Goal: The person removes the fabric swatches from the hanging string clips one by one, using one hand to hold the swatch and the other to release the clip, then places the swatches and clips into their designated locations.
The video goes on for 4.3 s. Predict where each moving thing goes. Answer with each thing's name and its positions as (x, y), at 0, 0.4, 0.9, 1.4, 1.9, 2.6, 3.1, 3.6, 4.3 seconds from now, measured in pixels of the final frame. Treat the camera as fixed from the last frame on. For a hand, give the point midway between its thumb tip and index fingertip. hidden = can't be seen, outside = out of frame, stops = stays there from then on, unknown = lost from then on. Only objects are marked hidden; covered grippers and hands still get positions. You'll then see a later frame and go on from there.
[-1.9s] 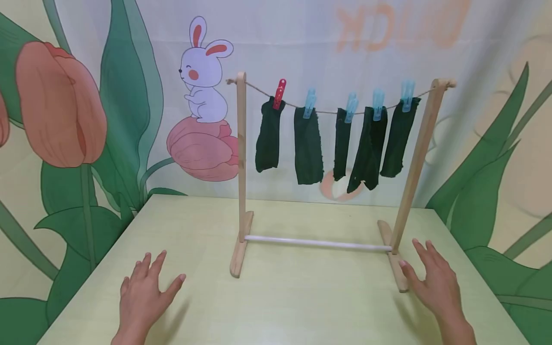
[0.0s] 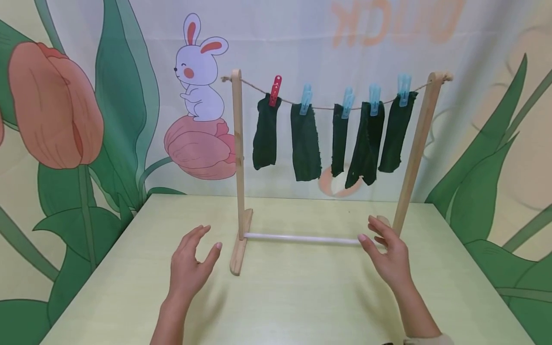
left hand: (220, 231) (228, 222) (233, 214) (237, 204) (241, 196) (250, 182) (256, 172) (261, 164) (264, 156)
right hand: (358, 222) (345, 214) (334, 203) (326, 193) (327, 179) (321, 154) (315, 145) (305, 129) (290, 103)

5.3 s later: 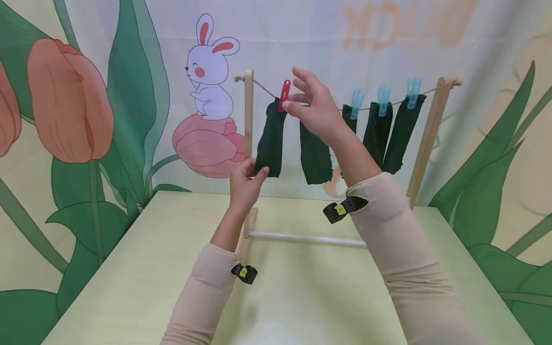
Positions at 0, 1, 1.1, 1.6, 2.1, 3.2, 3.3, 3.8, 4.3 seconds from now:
dark green fabric swatch: (271, 139) (271, 140) (270, 139) (272, 139) (273, 139) (258, 200) (257, 203) (249, 209) (240, 212)
red clothespin: (284, 96) (285, 97) (285, 96) (286, 97) (290, 92) (315, 124) (316, 129) (325, 146) (335, 166)
left hand: (268, 165) (268, 168) (267, 167) (266, 167) (265, 169) (258, 187) (257, 189) (249, 196) (239, 200)
right hand: (287, 93) (286, 99) (286, 98) (288, 98) (293, 92) (320, 124) (320, 128) (328, 144) (338, 160)

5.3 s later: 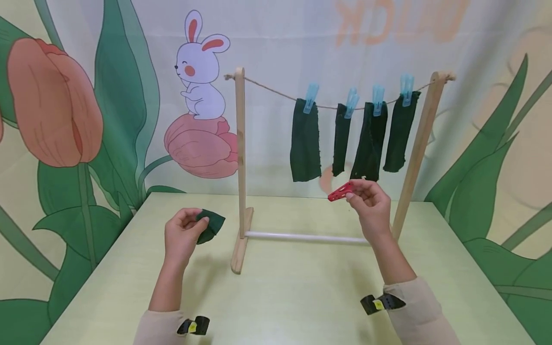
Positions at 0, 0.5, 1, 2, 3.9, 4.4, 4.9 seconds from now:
dark green fabric swatch: (210, 225) (202, 233) (198, 236) (176, 258) hidden (169, 284) (169, 284)
red clothespin: (341, 193) (349, 207) (350, 220) (355, 243) (354, 255) stops
left hand: (211, 211) (201, 219) (194, 223) (172, 249) unknown
right hand: (344, 186) (348, 196) (352, 214) (357, 235) (359, 249) (362, 247) (362, 242)

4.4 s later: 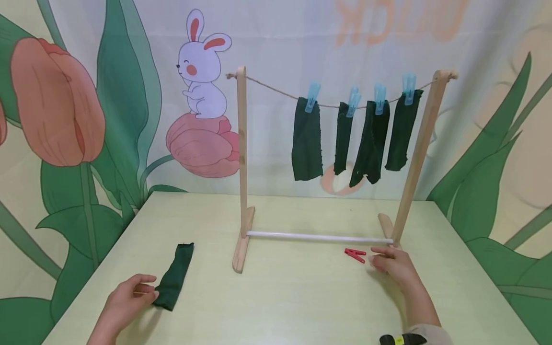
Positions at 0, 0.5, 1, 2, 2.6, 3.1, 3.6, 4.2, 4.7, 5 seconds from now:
left hand: (167, 277) (174, 267) (187, 257) (214, 237) (225, 231) (234, 224) (239, 216) (248, 207) (258, 199) (263, 195)
right hand: (363, 247) (364, 241) (362, 233) (355, 212) (352, 201) (348, 191) (340, 182) (336, 166) (333, 150) (329, 143)

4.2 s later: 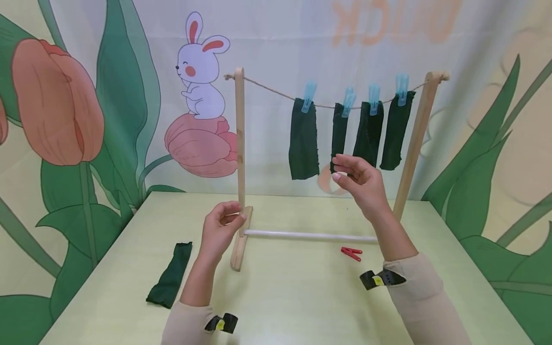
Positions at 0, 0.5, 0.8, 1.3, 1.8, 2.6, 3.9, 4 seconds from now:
left hand: (246, 206) (256, 198) (261, 194) (273, 180) (284, 167) (303, 157) (294, 168) (294, 168)
right hand: (332, 166) (328, 150) (325, 143) (319, 126) (318, 108) (312, 99) (315, 102) (315, 102)

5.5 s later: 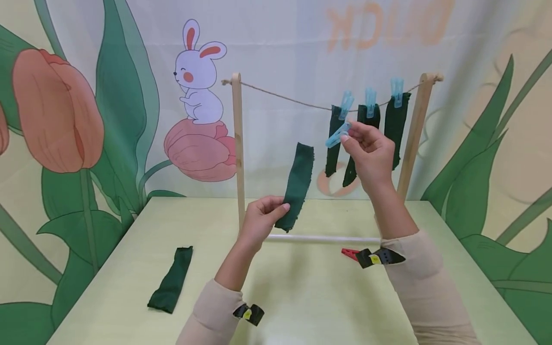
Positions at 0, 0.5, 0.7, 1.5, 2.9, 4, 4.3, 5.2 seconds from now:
wide dark green fabric swatch: (296, 188) (279, 238) (279, 236) (268, 240) (234, 246) (213, 244) (209, 254) (204, 271)
translucent blue clothespin: (337, 136) (343, 152) (345, 159) (356, 182) (362, 218) (357, 238) (357, 242) (364, 261)
left hand: (287, 201) (280, 218) (277, 223) (266, 229) (234, 235) (214, 233) (209, 242) (204, 268)
right hand: (341, 133) (345, 147) (348, 155) (357, 178) (363, 208) (357, 228) (357, 232) (365, 255)

